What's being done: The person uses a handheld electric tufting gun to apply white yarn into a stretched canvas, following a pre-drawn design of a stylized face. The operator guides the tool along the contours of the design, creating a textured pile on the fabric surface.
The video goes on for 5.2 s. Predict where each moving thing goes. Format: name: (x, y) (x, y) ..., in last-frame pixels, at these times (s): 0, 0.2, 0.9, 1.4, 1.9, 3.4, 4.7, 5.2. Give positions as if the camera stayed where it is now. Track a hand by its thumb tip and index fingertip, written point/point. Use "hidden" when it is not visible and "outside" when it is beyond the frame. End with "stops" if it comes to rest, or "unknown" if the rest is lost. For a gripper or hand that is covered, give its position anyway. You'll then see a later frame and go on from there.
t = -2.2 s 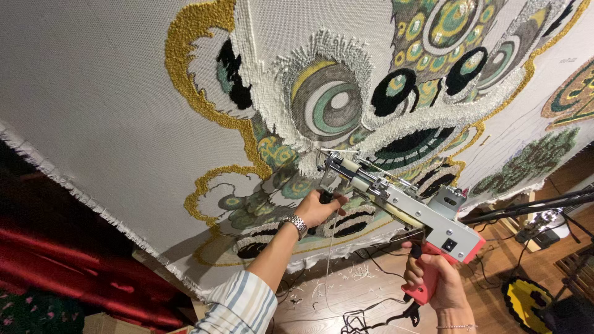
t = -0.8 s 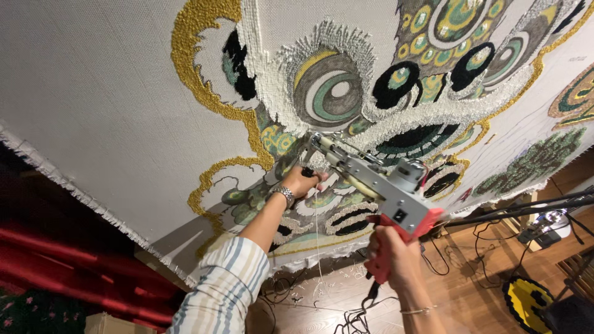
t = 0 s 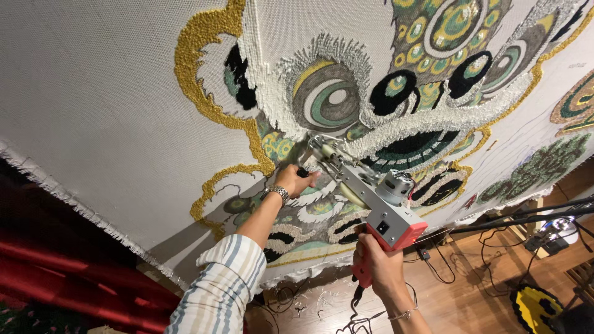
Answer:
grey and red tufting gun: (371, 197) (367, 197) (360, 201) (362, 200) (388, 195) (409, 196) (374, 196) (376, 195)
white yarn strand: (336, 224) (343, 221) (340, 217) (341, 222) (360, 230) (347, 236) hidden (344, 228)
left hand: (320, 175)/(296, 169) (318, 174)/(312, 179) (317, 171)/(308, 181) (319, 168)/(309, 179) (345, 181)/(341, 184) (348, 194)/(352, 200) (328, 174)/(326, 181) (330, 171)/(326, 177)
right hand: (363, 235)/(358, 233) (361, 236)/(359, 232) (354, 243)/(360, 228) (356, 240)/(360, 227) (392, 243)/(388, 228) (421, 243)/(405, 232) (366, 235)/(363, 231) (368, 235)/(364, 231)

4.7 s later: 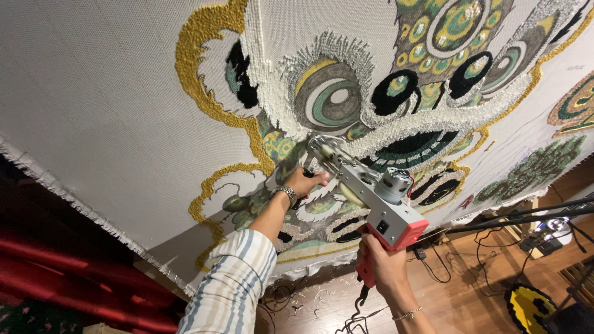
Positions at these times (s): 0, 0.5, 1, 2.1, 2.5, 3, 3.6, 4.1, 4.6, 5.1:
grey and red tufting gun: (373, 197) (375, 196) (378, 196) (396, 193) (427, 191) (430, 189) (314, 226) (305, 241) (307, 237) (309, 243)
white yarn strand: hidden (343, 229) hidden (364, 225) (375, 226) (370, 240) (311, 264) (309, 273) stops
left hand: (327, 175)/(325, 182) (329, 172)/(326, 178) (329, 170)/(327, 176) (347, 183)/(345, 179) (370, 185)/(364, 184) (365, 190)/(368, 189) (273, 234)/(273, 240) (267, 246)/(266, 255) (271, 244)/(269, 250) (272, 249)/(270, 256)
right hand: (365, 236)/(362, 232) (367, 236)/(363, 232) (369, 237)/(365, 231) (397, 241)/(391, 228) (440, 240)/(424, 224) (469, 242)/(434, 226) (340, 164)/(339, 169) (317, 155)/(319, 160) (320, 165)/(324, 167) (316, 159)/(318, 163)

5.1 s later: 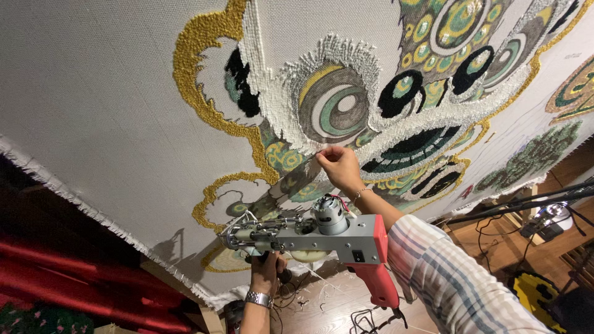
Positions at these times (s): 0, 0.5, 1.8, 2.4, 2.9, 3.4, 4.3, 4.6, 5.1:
grey and red tufting gun: (314, 240) (307, 243) (338, 203) (311, 221) (314, 244) (318, 234) (456, 216) (460, 211) (441, 203)
white yarn strand: (311, 271) (312, 273) (413, 249) (493, 263) (515, 69) (475, 148) (418, 264) (359, 256) (355, 254)
left hand: (277, 249)/(275, 256) (275, 253)/(274, 260) (289, 202)/(290, 209) (268, 220)/(269, 222) (265, 239)/(263, 238) (266, 229)/(264, 232) (379, 208)/(380, 209) (381, 207)/(379, 204) (372, 203)/(369, 207)
right hand: (317, 156)/(319, 159) (312, 155)/(313, 157) (426, 257)/(440, 261) (564, 159)/(531, 165) outside/(479, 15) (441, 181)/(430, 162) (494, 260)/(474, 261) (496, 253)/(477, 252) (474, 239)/(457, 242)

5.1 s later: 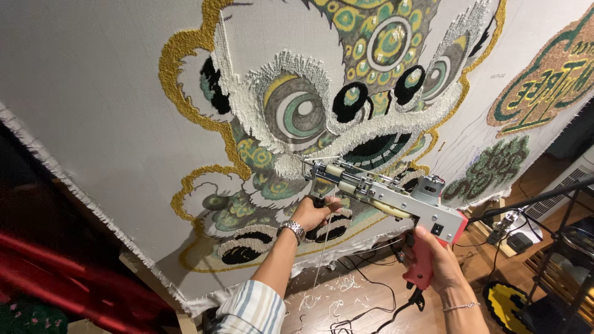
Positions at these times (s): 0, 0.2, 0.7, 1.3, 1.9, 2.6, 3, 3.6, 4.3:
grey and red tufting gun: (394, 200) (392, 199) (383, 198) (367, 196) (365, 192) (342, 194) stops
white yarn strand: (323, 250) (319, 249) (317, 247) (307, 241) (308, 239) (296, 238) (292, 235) (301, 240) (307, 236)
left hand: (338, 204)/(336, 208) (335, 204)/(333, 208) (329, 205)/(323, 211) (320, 197)/(320, 199) (317, 194)/(315, 198) (304, 183)/(297, 189) (294, 177)/(280, 185) (293, 175)/(282, 188) (296, 172)/(283, 182)
right hand: (420, 229)/(409, 234) (416, 229)/(409, 230) (402, 225)/(395, 229) (380, 221)/(376, 228) (374, 215)/(371, 223) (336, 217)/(341, 223) (328, 218)/(331, 225) stops

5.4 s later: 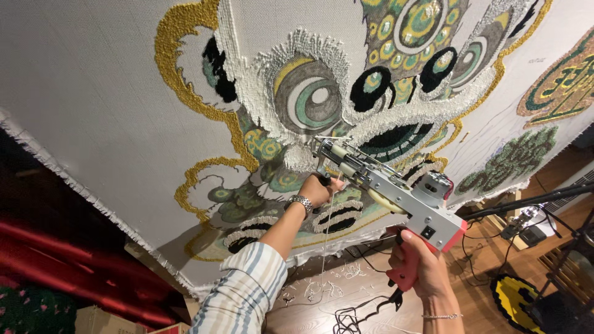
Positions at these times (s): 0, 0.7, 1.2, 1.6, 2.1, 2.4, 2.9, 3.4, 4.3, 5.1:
grey and red tufting gun: (397, 195) (380, 192) (376, 189) (367, 186) (352, 185) (355, 188) (356, 187) (358, 184) (404, 193) (386, 194)
white yarn strand: (327, 237) (312, 239) (316, 234) (310, 227) (311, 222) (314, 225) (317, 225) (314, 220) (325, 231) (316, 238)
left hand: (340, 182)/(342, 186) (323, 188)/(327, 194) (321, 186)/(324, 191) (316, 182)/(315, 188) (311, 169)/(302, 180) (311, 166)/(303, 178) (312, 162)/(304, 176) (311, 161)/(302, 176) (346, 181)/(342, 188) (329, 192)/(333, 194)
right hand: (406, 234)/(396, 234) (388, 227)/(375, 229) (383, 223)/(371, 226) (368, 217)/(366, 219) (344, 214)/(347, 222) (346, 215)/(348, 223) (347, 213)/(350, 219) (349, 211)/(352, 219) (417, 233)/(397, 231) (397, 230)/(381, 231)

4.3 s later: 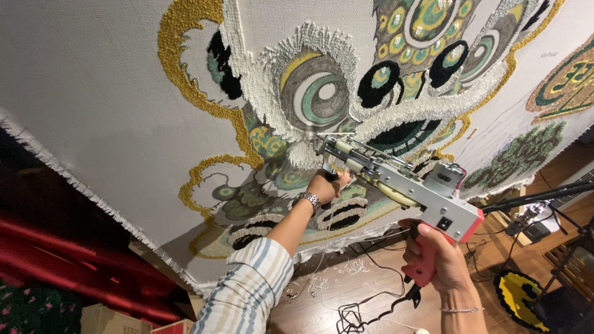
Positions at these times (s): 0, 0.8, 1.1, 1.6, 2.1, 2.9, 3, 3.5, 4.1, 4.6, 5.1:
grey and red tufting gun: (408, 188) (390, 190) (390, 187) (380, 178) (359, 181) (358, 184) (358, 184) (360, 183) (372, 187) (401, 187) (402, 191)
white yarn strand: (329, 227) (320, 235) (319, 233) (318, 230) (312, 219) (317, 219) (317, 218) (318, 216) (322, 209) (327, 228) (335, 232)
left hand: (349, 177)/(346, 184) (332, 189)/(336, 190) (333, 188)/(331, 192) (331, 176)/(327, 185) (315, 163)/(307, 177) (314, 161)/(306, 176) (314, 160)/(304, 175) (313, 159)/(302, 172) (323, 162)/(316, 168) (346, 176)/(344, 175) (346, 179)/(347, 181)
right hand: (423, 229)/(403, 226) (403, 225)/(386, 227) (402, 222)/(385, 225) (385, 211)/(378, 213) (352, 208)/(354, 212) (352, 211)/(355, 217) (352, 213)/(355, 218) (354, 210)/(356, 217) (365, 216)/(366, 217) (411, 225)/(397, 220) (415, 229)/(399, 227)

